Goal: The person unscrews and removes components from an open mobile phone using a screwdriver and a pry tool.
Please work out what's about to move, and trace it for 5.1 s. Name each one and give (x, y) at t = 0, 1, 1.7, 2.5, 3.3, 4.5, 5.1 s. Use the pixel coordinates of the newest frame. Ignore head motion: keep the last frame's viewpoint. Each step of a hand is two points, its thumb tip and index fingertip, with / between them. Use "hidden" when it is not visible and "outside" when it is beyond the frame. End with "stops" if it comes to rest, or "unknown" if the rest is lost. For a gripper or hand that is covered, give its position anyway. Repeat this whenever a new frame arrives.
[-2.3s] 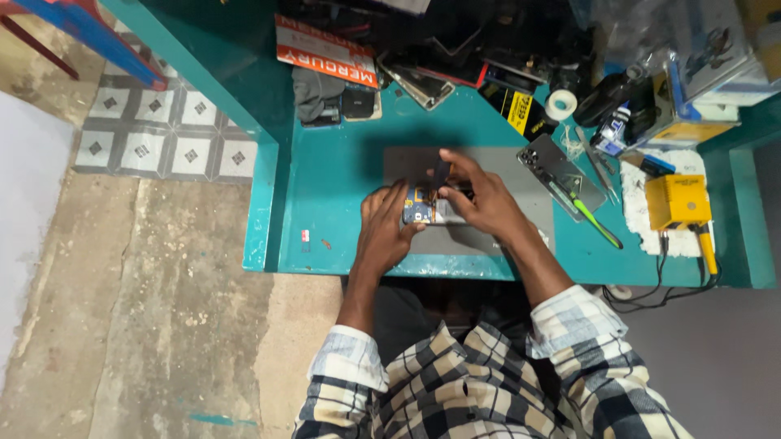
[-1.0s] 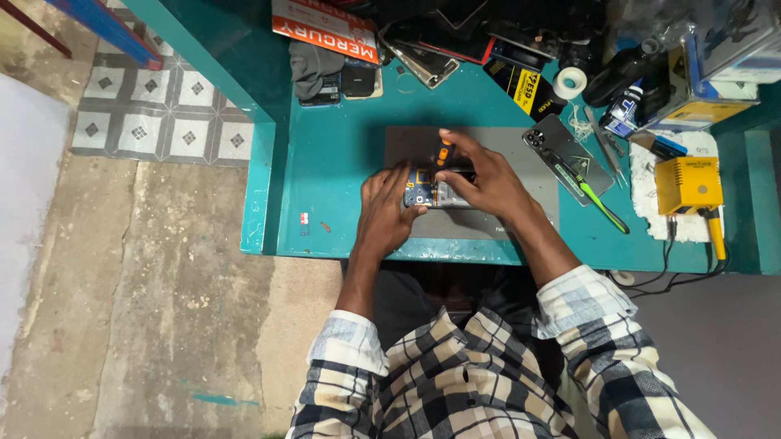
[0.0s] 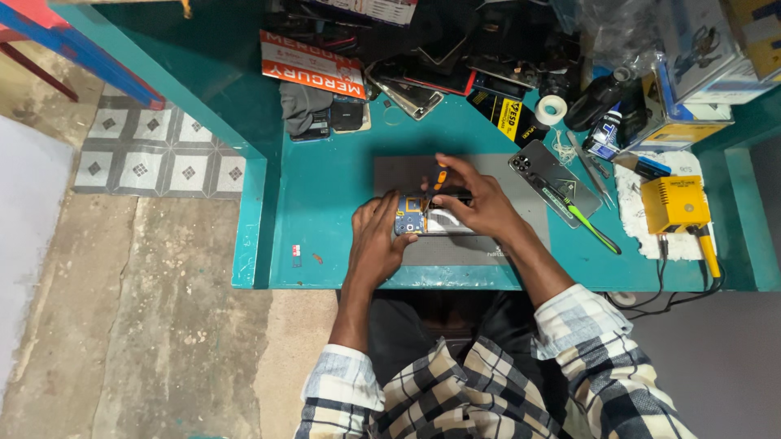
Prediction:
black and orange screwdriver: (437, 180) (427, 191) (425, 189) (425, 193) (424, 189) (432, 186) (487, 160)
left hand: (418, 240)/(396, 192) (418, 240)/(395, 192) (422, 239)/(395, 191) (423, 240)/(395, 191) (420, 240)/(393, 192) (416, 239)/(393, 194) (375, 178)/(378, 173)
right hand: (433, 205)/(437, 155) (428, 210)/(428, 168) (427, 211)/(425, 168) (426, 216)/(426, 173) (418, 213)/(426, 171) (428, 204)/(439, 160) (469, 172)/(513, 134)

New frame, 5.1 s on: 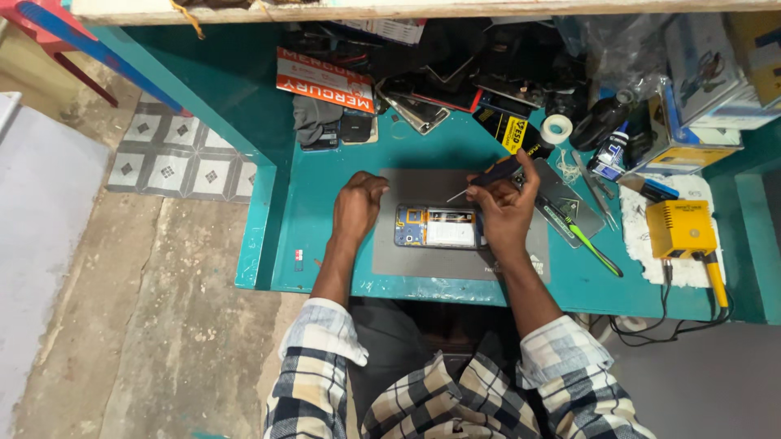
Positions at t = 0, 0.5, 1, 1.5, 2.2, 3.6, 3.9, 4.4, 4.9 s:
black and orange screwdriver: (491, 177) (492, 177) (456, 198) (457, 200) (454, 208) (446, 214) (444, 216) (439, 220) (434, 220)
left hand: (382, 189)/(385, 184) (386, 188)/(387, 186) (405, 224)/(404, 220) (405, 228)/(405, 217) (405, 227)/(404, 214) (401, 237)/(414, 221) (397, 244)/(415, 221) (397, 244)/(411, 217) (395, 243)/(410, 216)
right hand: (473, 188)/(518, 153) (475, 188)/(521, 154) (442, 216)/(474, 176) (444, 216)/(477, 180) (442, 221)/(476, 191) (436, 226)/(460, 195) (436, 228)/(457, 198) (429, 234)/(450, 207) (425, 235)/(444, 204)

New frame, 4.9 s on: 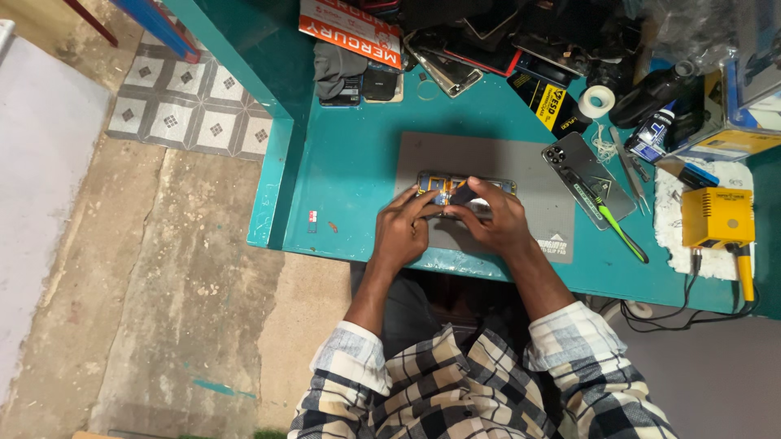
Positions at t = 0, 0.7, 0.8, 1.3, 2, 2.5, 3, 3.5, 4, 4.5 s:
black and orange screwdriver: (460, 195) (447, 190) (446, 190) (443, 190) (454, 183) (445, 192) (452, 191) (449, 202) (454, 191) (445, 192)
left hand: (415, 218)/(433, 190) (404, 208)/(416, 181) (404, 210)/(416, 180) (409, 206)/(421, 178) (413, 204)/(420, 173) (431, 230)/(424, 172) (431, 222)/(422, 171) stops
right hand: (448, 211)/(473, 179) (442, 215)/(451, 170) (450, 214)/(449, 173) (438, 213)/(449, 170) (438, 209)/(463, 162) (443, 215)/(449, 173) (436, 209)/(459, 170) (453, 212)/(444, 189) (452, 209)/(455, 167) (456, 207)/(444, 172)

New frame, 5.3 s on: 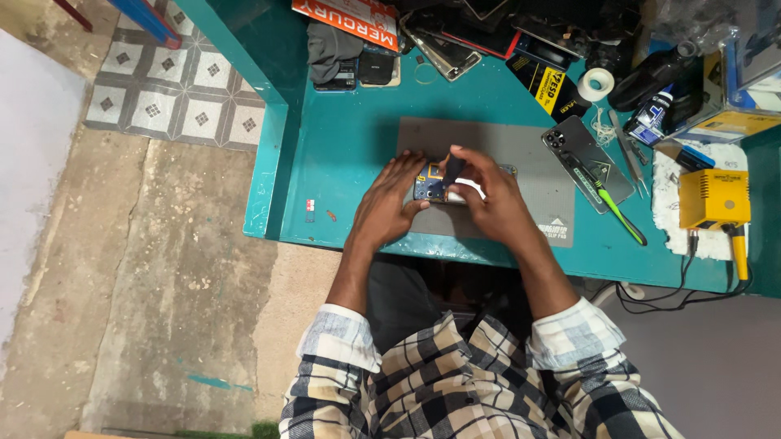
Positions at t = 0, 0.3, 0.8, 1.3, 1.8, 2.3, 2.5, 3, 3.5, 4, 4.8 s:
black and orange screwdriver: (451, 171) (453, 169) (449, 171) (446, 174) (451, 172) (455, 164) (451, 169) (531, 164) stops
left hand: (430, 206)/(422, 157) (427, 207)/(428, 163) (434, 206)/(432, 195) (429, 202)/(434, 192) (425, 203)/(433, 195) (435, 203)/(434, 197) (435, 200)/(434, 195) (436, 199)/(433, 196) (434, 192)/(428, 173) (434, 188)/(425, 179) (435, 191)/(429, 185)
right hand: (449, 188)/(453, 146) (443, 188)/(458, 149) (447, 187)/(454, 151) (448, 194)/(451, 154) (441, 197)/(453, 156) (443, 183)/(457, 143) (442, 195)/(456, 151) (508, 176)/(558, 143) stops

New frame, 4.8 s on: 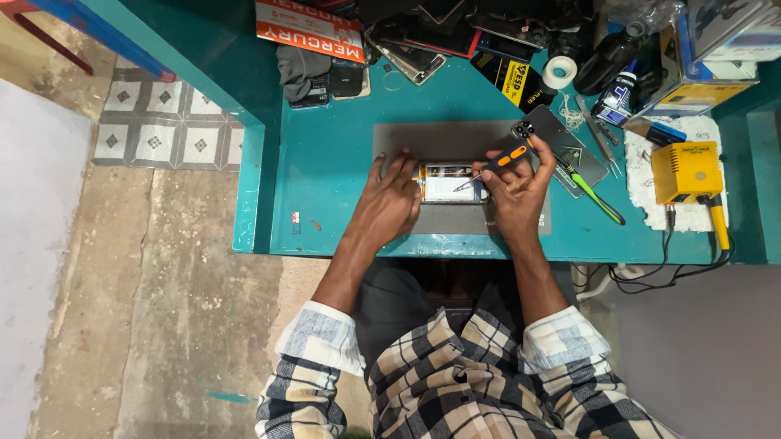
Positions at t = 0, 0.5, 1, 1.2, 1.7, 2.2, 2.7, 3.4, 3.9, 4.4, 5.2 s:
left hand: (415, 196)/(409, 190) (416, 196)/(407, 174) (410, 195)/(407, 196) (416, 195)/(411, 193) (410, 194)/(405, 191) (413, 199)/(403, 181) (395, 176)/(388, 170) (391, 185)/(390, 181) (400, 186)/(398, 181) (377, 167)/(380, 169) (392, 171)/(395, 163)

